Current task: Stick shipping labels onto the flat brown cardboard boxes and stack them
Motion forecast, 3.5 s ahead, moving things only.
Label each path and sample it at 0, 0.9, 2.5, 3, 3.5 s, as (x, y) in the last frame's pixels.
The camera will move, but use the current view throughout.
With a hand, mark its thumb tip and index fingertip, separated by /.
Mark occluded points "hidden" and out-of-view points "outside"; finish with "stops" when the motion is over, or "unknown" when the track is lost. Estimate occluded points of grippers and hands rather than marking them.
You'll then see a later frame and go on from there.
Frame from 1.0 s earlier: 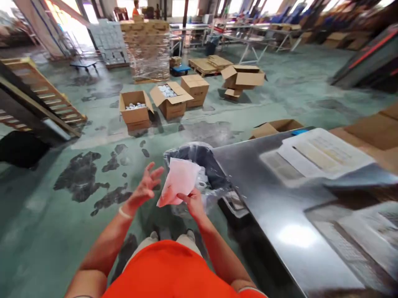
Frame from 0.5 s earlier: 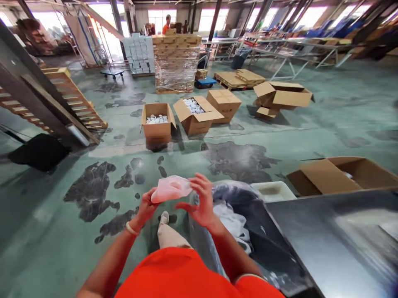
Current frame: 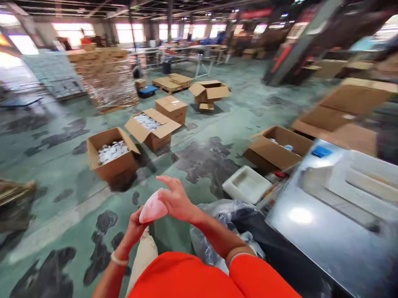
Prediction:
small pinkish-white wipe: (153, 208) (216, 147) (278, 168) stops
large glossy white sheet: hidden hidden (304, 174) (307, 176) (273, 170)
left hand: (155, 218)/(152, 215) (219, 139)/(220, 140) (280, 159)/(279, 162) stops
right hand: (161, 199)/(158, 201) (227, 136)/(228, 139) unknown

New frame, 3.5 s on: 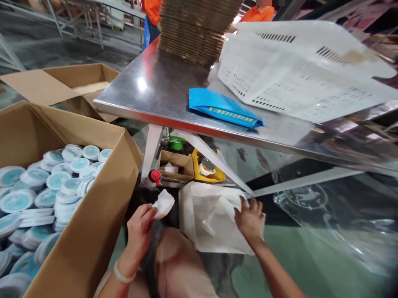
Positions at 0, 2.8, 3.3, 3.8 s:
small pinkish-white wipe: (164, 204) (167, 159) stops
large glossy white sheet: (224, 219) (236, 224) (173, 208) (177, 224)
left hand: (149, 212)/(159, 211) (161, 208)/(154, 194) (155, 209)/(156, 200) (152, 212)/(149, 213)
right hand: (233, 201)/(234, 200) (248, 218)/(250, 214) (191, 196)/(190, 186) unknown

